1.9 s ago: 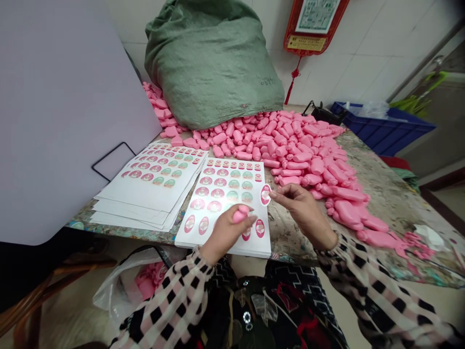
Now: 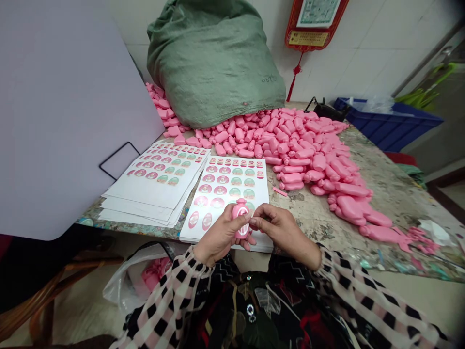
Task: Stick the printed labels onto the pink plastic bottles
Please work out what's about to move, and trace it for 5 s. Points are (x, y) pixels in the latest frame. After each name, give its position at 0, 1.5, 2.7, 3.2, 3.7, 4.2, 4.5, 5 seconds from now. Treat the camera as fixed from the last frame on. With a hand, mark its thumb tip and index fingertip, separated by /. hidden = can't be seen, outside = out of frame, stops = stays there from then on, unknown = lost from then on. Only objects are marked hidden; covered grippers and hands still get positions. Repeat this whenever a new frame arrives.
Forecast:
pink plastic bottle: (291, 186) hidden (229, 223) (255, 226) stops
small thin metal peeling tool: (251, 220) hidden (274, 219) stops
left hand: (251, 213)/(249, 206) (180, 271)/(182, 261) (246, 219)/(242, 214) (260, 234)/(258, 223) (261, 234)/(259, 223) (260, 235)/(259, 220) stops
right hand: (251, 220)/(253, 224) (296, 187)/(289, 179) (278, 225)/(270, 223) (273, 216)/(273, 218) stops

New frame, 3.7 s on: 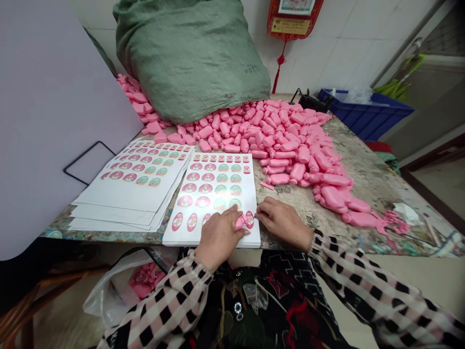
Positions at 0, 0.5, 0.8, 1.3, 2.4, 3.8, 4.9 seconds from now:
pink plastic bottle: (241, 222) (241, 223) (241, 223) (240, 223) (242, 226) (255, 250) (255, 249)
left hand: (248, 231)/(246, 220) (247, 232)/(246, 217) (246, 233)/(244, 216) (246, 232)/(245, 215) (248, 233)/(246, 217) (256, 256)/(261, 224) (255, 258)/(260, 227)

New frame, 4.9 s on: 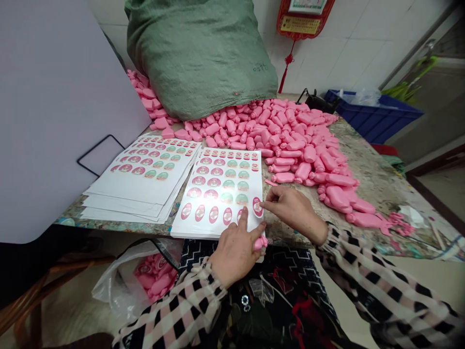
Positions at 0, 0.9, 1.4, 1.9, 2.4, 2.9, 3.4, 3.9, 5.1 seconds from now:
pink plastic bottle: (259, 243) (240, 221) (238, 221) (237, 221) (237, 221) (238, 222) (236, 221) (224, 213) (171, 263)
oval pink printed label: (257, 207) (242, 220) (239, 222) (238, 222) (238, 222) (239, 222) (238, 225) (227, 217) (170, 263)
small thin metal peeling tool: (262, 204) (248, 216) (245, 219) (244, 219) (243, 219) (244, 220) (245, 222) (254, 212) (249, 222)
left hand: (260, 253)/(265, 223) (231, 199)/(251, 206) (228, 199)/(248, 205) (228, 199)/(247, 204) (229, 199)/(246, 205) (228, 199)/(250, 203) (246, 211)/(244, 208) (231, 206)/(231, 199) (183, 252)/(178, 242)
right hand: (263, 204)/(269, 206) (251, 218)/(258, 221) (248, 220)/(254, 223) (246, 222)/(252, 223) (246, 221)/(252, 222) (246, 222)/(251, 223) (246, 222)/(251, 225) (257, 212)/(261, 216) (248, 225)/(249, 220)

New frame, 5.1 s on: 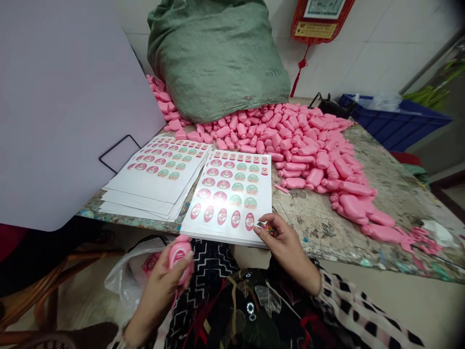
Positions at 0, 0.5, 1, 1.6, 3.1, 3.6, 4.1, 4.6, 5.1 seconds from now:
pink plastic bottle: (180, 261) (139, 288) hidden hidden hidden hidden hidden hidden hidden
pink plastic bottle: (294, 183) (294, 183) (294, 183) (294, 183) (294, 183) (280, 192) (264, 203) (224, 223) (251, 249)
oval pink printed label: (179, 261) (138, 287) hidden hidden hidden hidden hidden hidden hidden
small thin metal peeling tool: (258, 226) (258, 231) (258, 234) (272, 216) hidden hidden hidden (261, 214) (258, 214)
left hand: (192, 252)/(187, 241) (150, 274)/(149, 283) unknown
right hand: (257, 229)/(258, 224) (257, 235)/(256, 233) (257, 236)/(255, 236) (271, 218)/(270, 216) (271, 201)/(267, 191) (297, 187)/(289, 181) (269, 204)/(267, 188) (264, 218)/(257, 216) (260, 213)/(261, 215)

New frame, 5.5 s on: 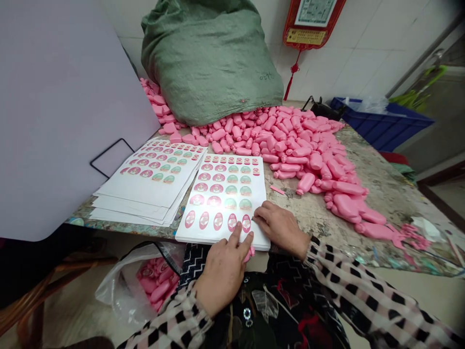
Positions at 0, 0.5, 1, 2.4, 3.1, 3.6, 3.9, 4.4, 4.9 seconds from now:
pink plastic bottle: (248, 254) (251, 257) (251, 258) (250, 266) (240, 238) stops
oval pink printed label: (246, 223) (246, 223) (246, 223) (254, 216) (242, 237) (240, 239) (240, 238) (242, 240) (242, 243)
small thin metal peeling tool: (254, 217) (254, 222) (253, 221) (260, 214) (249, 233) stops
left hand: (239, 258)/(253, 235) (244, 260)/(256, 235) (245, 261)/(255, 231) (251, 268)/(257, 241) (234, 214)/(251, 220) (234, 215)/(249, 220) (234, 214)/(250, 220) (231, 214)/(252, 220) (246, 224)/(246, 220)
right hand: (256, 218)/(256, 220) (256, 221)/(257, 224) (254, 221)/(257, 224) (260, 213)/(266, 216) (251, 235)/(258, 238) stops

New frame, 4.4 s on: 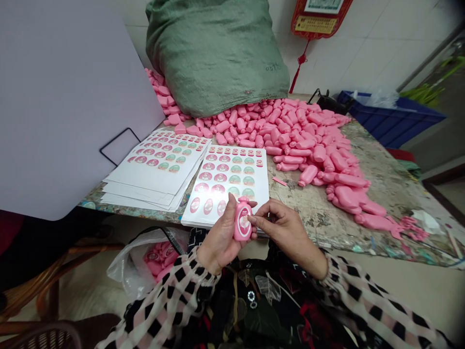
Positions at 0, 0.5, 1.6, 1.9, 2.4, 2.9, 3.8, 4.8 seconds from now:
pink plastic bottle: (243, 220) (243, 218) (235, 233) (155, 261) hidden hidden hidden hidden
pink plastic bottle: (308, 174) (308, 174) (308, 174) (308, 174) (299, 175) (227, 249) (228, 220) (228, 220)
oval pink printed label: (244, 222) (244, 226) (234, 234) hidden hidden hidden hidden hidden
small thin metal peeling tool: (250, 217) (251, 219) (262, 211) (291, 185) (290, 182) (273, 190) (242, 205) (241, 211)
left hand: (235, 197)/(255, 205) (249, 207)/(248, 205) (243, 222)/(241, 220) (162, 246)/(166, 246) (160, 243)/(166, 237) (240, 241)/(241, 237) (233, 224)/(231, 214) (233, 223)/(230, 210)
right hand: (253, 218)/(257, 222) (254, 220)/(258, 223) (254, 212)/(258, 205) (297, 189)/(293, 182) (290, 184)/(286, 175) (250, 212)/(243, 202) (244, 204)/(245, 206) (245, 212)/(244, 214)

